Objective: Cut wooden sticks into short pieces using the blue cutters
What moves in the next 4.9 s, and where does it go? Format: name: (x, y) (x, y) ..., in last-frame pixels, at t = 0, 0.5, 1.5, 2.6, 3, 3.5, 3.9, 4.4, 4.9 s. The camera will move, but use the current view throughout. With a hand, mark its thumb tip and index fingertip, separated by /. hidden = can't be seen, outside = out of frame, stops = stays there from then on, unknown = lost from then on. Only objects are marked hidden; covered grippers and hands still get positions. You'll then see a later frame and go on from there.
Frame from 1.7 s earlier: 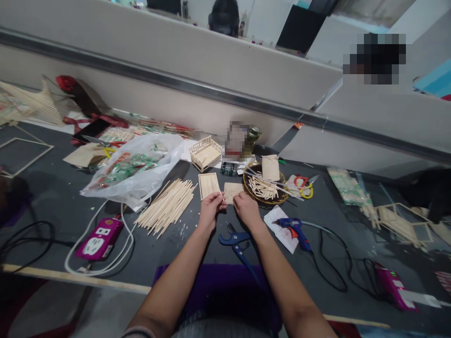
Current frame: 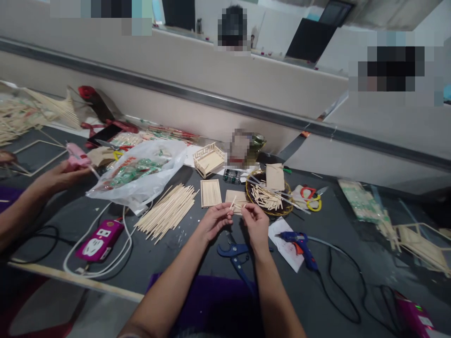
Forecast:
blue cutters: (235, 255) (235, 255) (235, 255) (235, 255) (235, 255) (235, 255) (239, 258) (235, 245) (234, 240)
short wooden stick: (232, 205) (235, 212) (238, 214) (237, 216) (238, 220) (230, 223) (223, 220) (228, 225) (231, 228)
short wooden stick: (244, 208) (239, 208) (247, 207) (248, 211) (247, 216) (233, 219) (225, 216) (230, 222) (234, 225)
left hand: (232, 210)/(233, 205) (237, 212)/(235, 213) (241, 215)/(238, 217) (241, 218)/(239, 219) (242, 225)/(241, 221) (233, 232)/(229, 230) (226, 229)/(223, 228) (230, 234)/(227, 235) (230, 231)/(227, 240)
right hand: (241, 208)/(241, 207) (236, 212)/(238, 212) (242, 209)/(243, 212) (242, 213)/(241, 216) (241, 219)/(241, 223) (239, 270)/(244, 235) (254, 277)/(251, 248) (251, 269)/(247, 239) (247, 262)/(246, 233)

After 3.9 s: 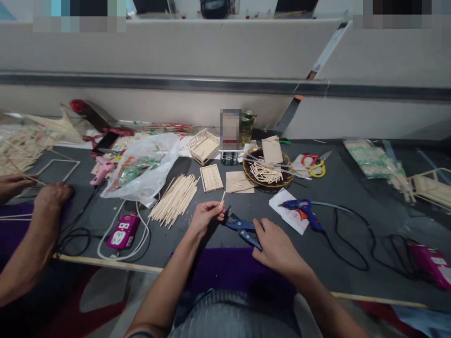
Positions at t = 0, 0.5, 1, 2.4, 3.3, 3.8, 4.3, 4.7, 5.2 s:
blue cutters: (244, 230) (239, 219) (237, 215) (240, 222) (238, 219) (234, 211) (254, 204) (243, 202) (237, 202)
short wooden stick: (222, 199) (227, 203) (230, 204) (239, 213) (239, 205) (234, 198) (234, 196) stops
short wooden stick: (223, 195) (229, 199) (233, 202) (243, 212) (242, 205) (237, 196) hidden hidden hidden
left hand: (225, 205)/(224, 206) (229, 209)/(228, 212) (230, 207)/(229, 216) (225, 219)/(234, 213) (226, 213)/(235, 209) (226, 203)/(229, 205) (234, 182)/(237, 181) (235, 188)/(238, 193) (232, 192)/(234, 197)
right hand: (259, 243)/(253, 220) (255, 237)/(248, 212) (250, 231)/(246, 207) (246, 235)/(244, 211) (241, 229)/(237, 220) (239, 223)/(237, 219) (247, 213)/(247, 213) (243, 211)/(242, 210) (237, 210)/(237, 210)

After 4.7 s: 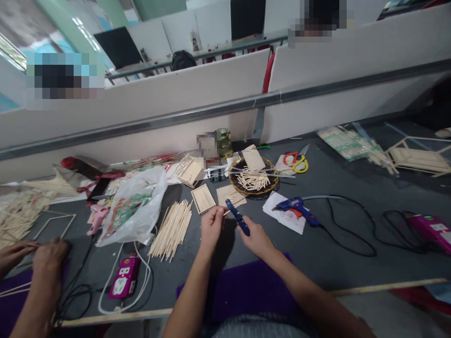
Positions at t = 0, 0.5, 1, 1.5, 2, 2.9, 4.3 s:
blue cutters: (238, 218) (233, 218) (233, 219) (233, 226) (235, 245) stops
short wooden stick: (225, 213) (223, 213) (224, 209) (214, 208) (217, 209) (222, 210) (224, 211)
left hand: (224, 207)/(230, 210) (223, 211)/(226, 215) (221, 212)/(225, 216) (215, 207)/(216, 209) (215, 207)/(216, 209) (225, 212)/(225, 213) (226, 214)/(227, 214)
right hand: (240, 227)/(239, 226) (235, 227)/(235, 226) (236, 226)/(235, 229) (235, 237)/(234, 228) (235, 225)/(237, 219) (223, 213)/(225, 211) (223, 209)/(227, 210)

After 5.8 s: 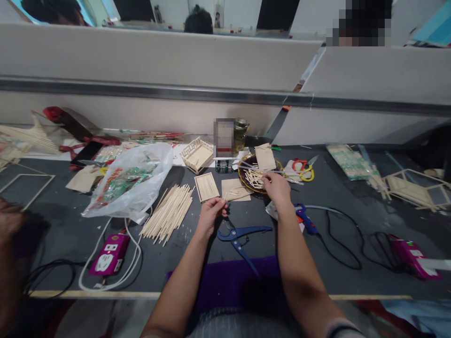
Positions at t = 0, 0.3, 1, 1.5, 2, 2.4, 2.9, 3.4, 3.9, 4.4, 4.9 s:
short wooden stick: hidden hidden hidden hidden hidden hidden (249, 181) (233, 197) (236, 200) (238, 197) (238, 196)
left hand: (227, 200)/(226, 203) (228, 200)/(227, 203) (225, 200)/(226, 203) (226, 200)/(226, 203) (226, 200)/(227, 203) (226, 200)/(227, 202) (227, 200)/(227, 203) (231, 202)/(230, 206) (235, 207)/(235, 206) (234, 207)/(233, 208) (230, 203)/(231, 205)
right hand: (265, 178)/(262, 179) (254, 174)/(252, 177) (253, 179)/(253, 182) (254, 179)/(254, 180) (249, 176)/(249, 178) (250, 177)/(250, 179) (247, 179)/(249, 181) (233, 197)/(234, 197) (234, 197)/(235, 200) (233, 198)/(234, 202) (232, 200)/(232, 200)

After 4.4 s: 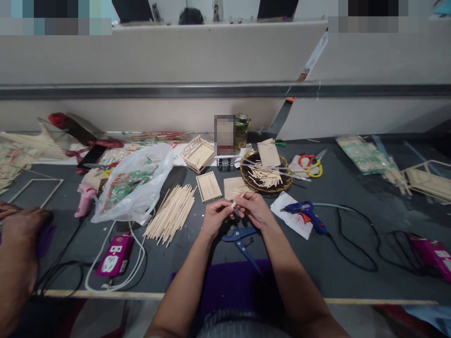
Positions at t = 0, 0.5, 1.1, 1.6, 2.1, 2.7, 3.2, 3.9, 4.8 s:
blue cutters: (240, 239) (240, 239) (240, 239) (240, 239) (240, 239) (240, 241) (253, 229) (247, 227) (243, 227)
short wooden stick: (233, 205) (232, 201) (232, 205) (231, 204) (231, 204) (225, 200) (226, 200) (239, 215) (238, 220)
short wooden stick: (240, 197) (239, 196) (235, 200) (236, 199) (238, 200) (229, 197) (229, 196) (243, 211) (243, 218)
left hand: (235, 207)/(235, 208) (232, 203)/(233, 206) (234, 207)/(235, 208) (231, 207)/(233, 208) (234, 209)/(234, 208) (228, 203)/(227, 203) (227, 205)/(227, 205) (235, 220)/(235, 222) (236, 223)/(232, 227)
right hand: (235, 199)/(236, 202) (233, 200)/(234, 200) (235, 197)/(237, 203) (233, 199)/(234, 204) (232, 204)/(231, 207) (250, 256)/(249, 227) (263, 251)/(255, 227) (254, 233)/(248, 217) (251, 234)/(243, 218)

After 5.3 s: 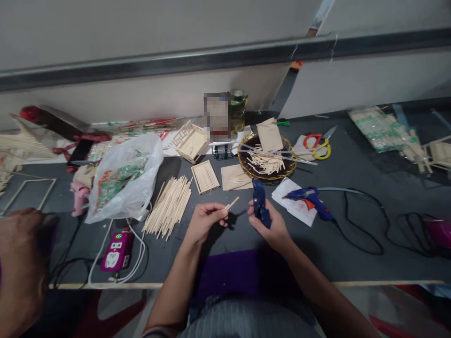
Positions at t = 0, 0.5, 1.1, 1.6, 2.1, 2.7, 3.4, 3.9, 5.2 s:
blue cutters: (260, 204) (244, 197) (225, 206) (233, 201) (232, 199) (231, 199) (250, 199) (247, 205) (261, 206)
short wooden stick: (230, 205) (233, 205) hidden hidden hidden hidden (238, 209) (239, 209) (242, 216)
short wooden stick: (234, 201) (236, 203) hidden hidden hidden hidden (240, 206) (241, 207) (244, 211)
left hand: (230, 212)/(229, 214) (237, 210)/(238, 209) (228, 209)/(231, 204) (232, 209)/(233, 194) (231, 209)/(230, 189) (230, 208)/(229, 185) (241, 216)/(239, 208) (241, 216)/(242, 215) (244, 225)/(245, 221)
right hand: (250, 217)/(249, 205) (235, 207)/(237, 199) (236, 209)/(229, 201) (236, 206)/(233, 197) (236, 204)/(233, 196) (236, 205)/(232, 196) (240, 208)/(242, 198) (239, 213)/(242, 205) (249, 214)/(253, 204)

